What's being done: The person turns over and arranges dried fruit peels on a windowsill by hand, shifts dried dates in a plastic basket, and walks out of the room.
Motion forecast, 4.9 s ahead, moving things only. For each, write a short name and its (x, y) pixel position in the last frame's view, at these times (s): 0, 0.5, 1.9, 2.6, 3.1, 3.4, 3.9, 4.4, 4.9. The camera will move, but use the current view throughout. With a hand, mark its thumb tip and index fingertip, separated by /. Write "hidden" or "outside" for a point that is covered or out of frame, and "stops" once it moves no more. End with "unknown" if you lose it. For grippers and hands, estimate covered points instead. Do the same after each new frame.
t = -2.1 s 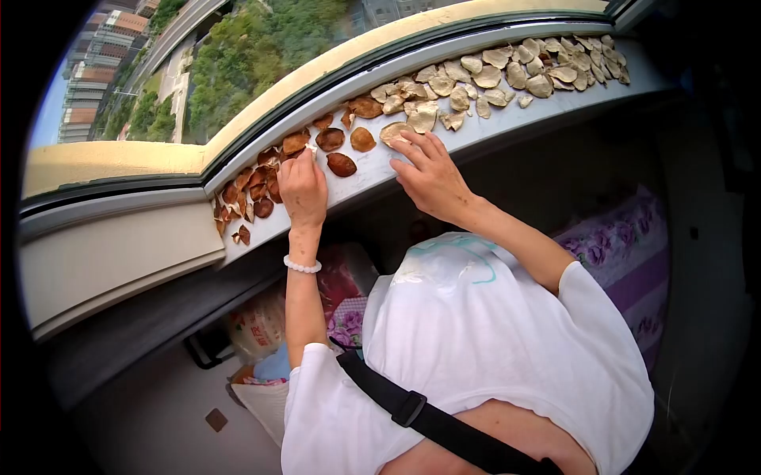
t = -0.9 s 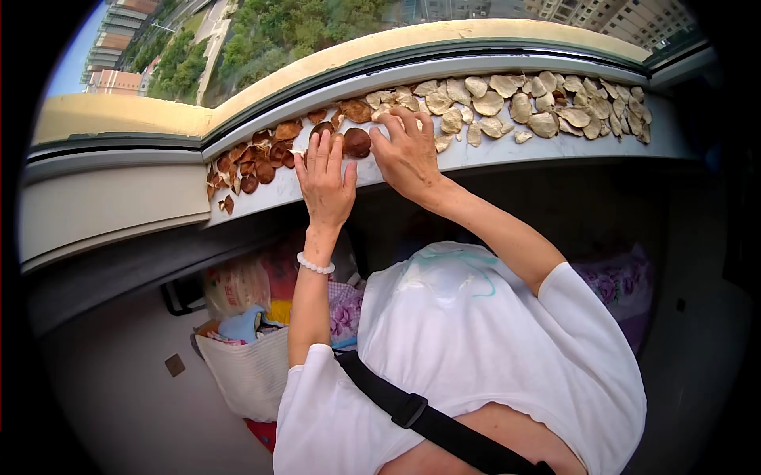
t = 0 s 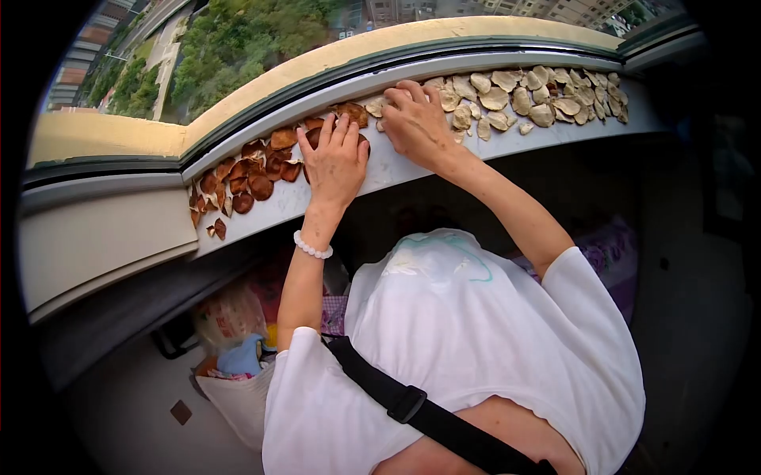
oval dried peel with pale inside: hidden hidden hidden (403, 98) (403, 98) (403, 98) (403, 98) (403, 98) (388, 102)
left hand: (362, 142)/(354, 123) (363, 146)/(352, 123) (380, 155)/(369, 128) (371, 153)/(363, 138) (373, 150)/(361, 119) (371, 150)/(358, 121) (376, 153)/(370, 130) (370, 159)/(365, 126) (386, 165)/(388, 132)
right hand: (394, 120)/(391, 113) (388, 117)/(384, 110) (376, 122)/(368, 106) (374, 151)/(371, 140) (377, 149)/(379, 144) (375, 161)/(369, 147) (385, 130)/(389, 121) (401, 139)/(399, 134) (401, 110)/(404, 102)

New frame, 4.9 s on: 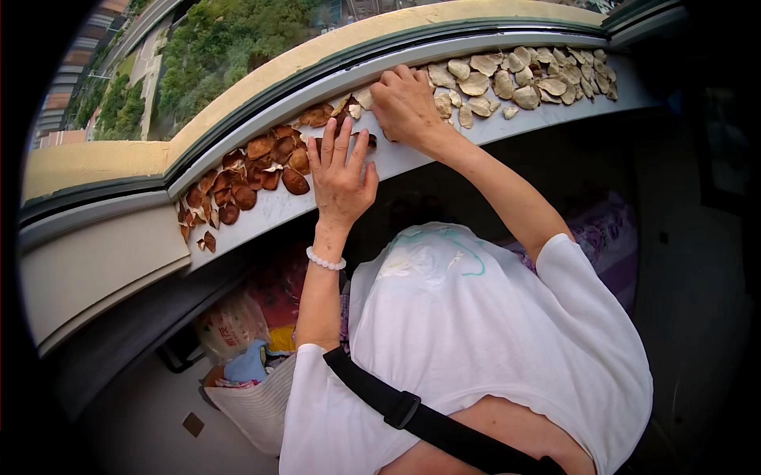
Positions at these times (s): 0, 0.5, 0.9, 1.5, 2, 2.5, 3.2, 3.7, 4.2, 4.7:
left hand: (366, 163)/(364, 129) (366, 162)/(359, 129) (369, 164)/(360, 129) (366, 161)/(354, 128) (367, 165)/(361, 132) (368, 164)/(359, 134) (367, 163)/(360, 134) (376, 163)/(367, 133) (433, 140)/(425, 122) (399, 138)/(397, 113)
right hand: (378, 105)/(379, 97) (384, 88)/(383, 86) (393, 133)/(389, 120) (390, 135)/(387, 125) (391, 158)/(395, 120) (415, 131)/(418, 124) (435, 103)/(430, 87) (445, 118)/(433, 102) (419, 100)/(405, 87) (415, 107)/(406, 99)

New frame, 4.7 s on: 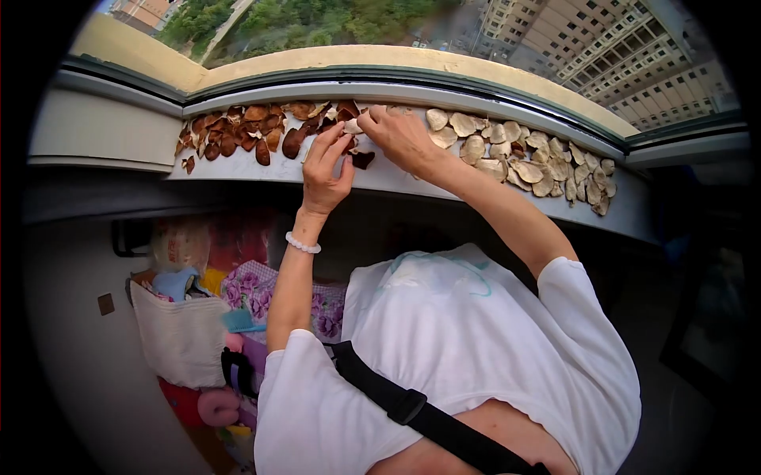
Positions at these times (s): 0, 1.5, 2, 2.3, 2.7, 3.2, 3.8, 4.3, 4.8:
left hand: (347, 156)/(350, 134) (281, 152)/(282, 142) (290, 134)/(293, 129) (292, 138)/(293, 129) (315, 159)/(312, 147) (375, 163)/(379, 144) (383, 172)/(391, 158) (393, 171)/(399, 156) (380, 175)/(383, 162)
right hand: (377, 136)/(370, 127) (398, 118)/(392, 110) (403, 117)/(397, 110) (400, 110)/(401, 106) (416, 111)/(418, 106) (413, 140)/(411, 127) (406, 180)/(396, 165) (417, 170)/(422, 152) (402, 156)/(411, 153)

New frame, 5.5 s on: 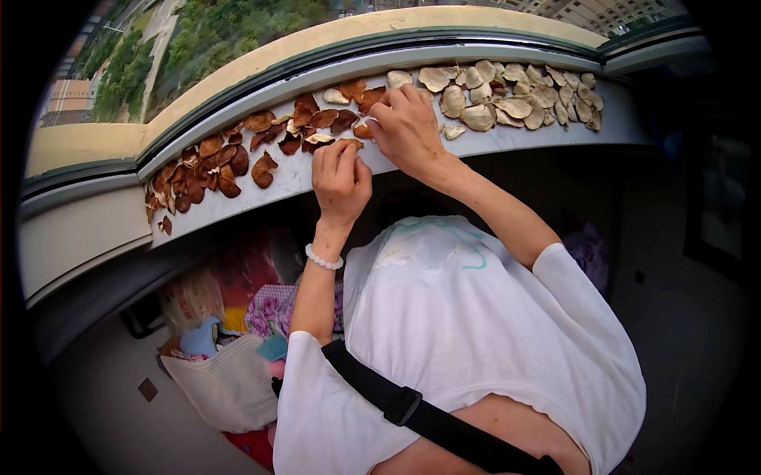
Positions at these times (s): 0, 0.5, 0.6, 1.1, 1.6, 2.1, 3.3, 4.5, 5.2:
pointed dried peel with pale inside: (398, 78) (393, 80) (392, 80) (397, 95) stops
broad dried peel with pale inside: (423, 106) (423, 106) (423, 106) (423, 106) (428, 109) (439, 103) (435, 108) hidden (435, 109)
oval dried peel with pale inside: (435, 78) (435, 78) (435, 78) (435, 78) (435, 78) (435, 78) (418, 80) (412, 77) (412, 77)
round orange-brown dried peel: (364, 129) (399, 129) (399, 129) (399, 129) (404, 131) (389, 136) hidden hidden hidden
left hand: (354, 159)/(355, 145) (388, 147)/(384, 131) (389, 146)/(383, 130) (394, 149)/(386, 127) (401, 158)/(402, 137) (384, 151)/(388, 141) (422, 146)/(421, 128) (422, 145)/(419, 124) (418, 143)/(413, 127)
right hand: (373, 121)/(377, 118) (396, 89)/(403, 83) (394, 86)/(403, 86) (401, 74)/(415, 76) (433, 129)/(429, 114) (416, 117)/(416, 108) (431, 72)/(431, 68) (426, 119)/(416, 106) (447, 92)/(440, 76)

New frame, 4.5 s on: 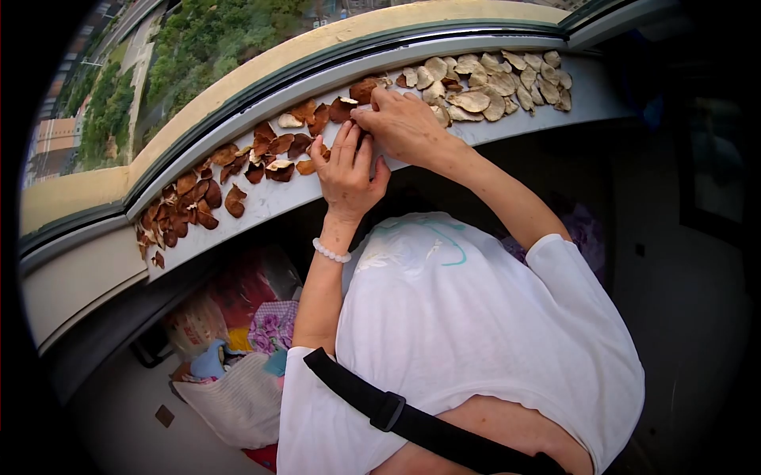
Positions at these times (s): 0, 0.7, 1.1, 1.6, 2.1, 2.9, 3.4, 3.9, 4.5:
right hand: (377, 129)/(365, 118) (394, 98)/(385, 84) (415, 105)/(406, 95) (414, 149)/(409, 143) (401, 129)/(394, 119) (382, 128)/(380, 120) (368, 123)/(360, 114) (365, 125)/(362, 112) (366, 136)/(365, 129)

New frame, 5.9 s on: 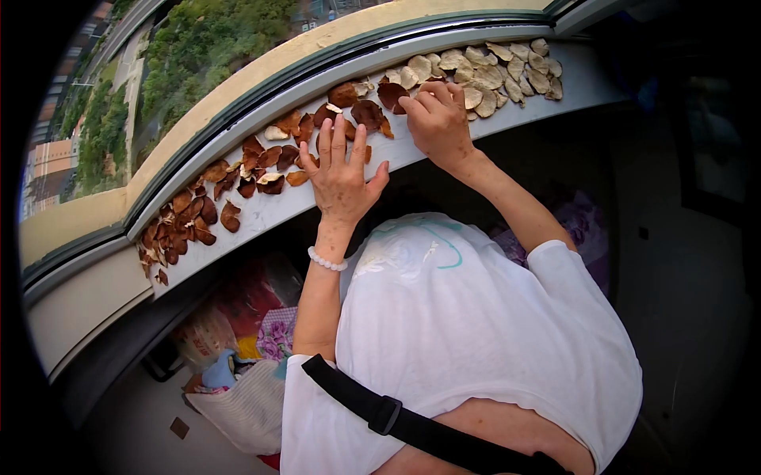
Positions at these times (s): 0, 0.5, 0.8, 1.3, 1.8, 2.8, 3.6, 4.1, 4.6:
oval dried peel with pale inside: (342, 95) (342, 95) (342, 95) (342, 95) (342, 95) (354, 88) (363, 90) (370, 91) (370, 91)
large reddish-brown dried peel: (392, 96) (406, 125) stops
small dried peel with pale inside: hidden hidden hidden hidden hidden (471, 101) (427, 99) (404, 107) (401, 88)
right hand: (412, 108)/(407, 102) (390, 96)/(384, 91) (372, 90)/(367, 86) (371, 85)/(369, 78) (383, 78)/(385, 73) (468, 92)/(462, 88) (436, 96)/(428, 89) (413, 100)/(405, 95) (408, 80)/(409, 78)

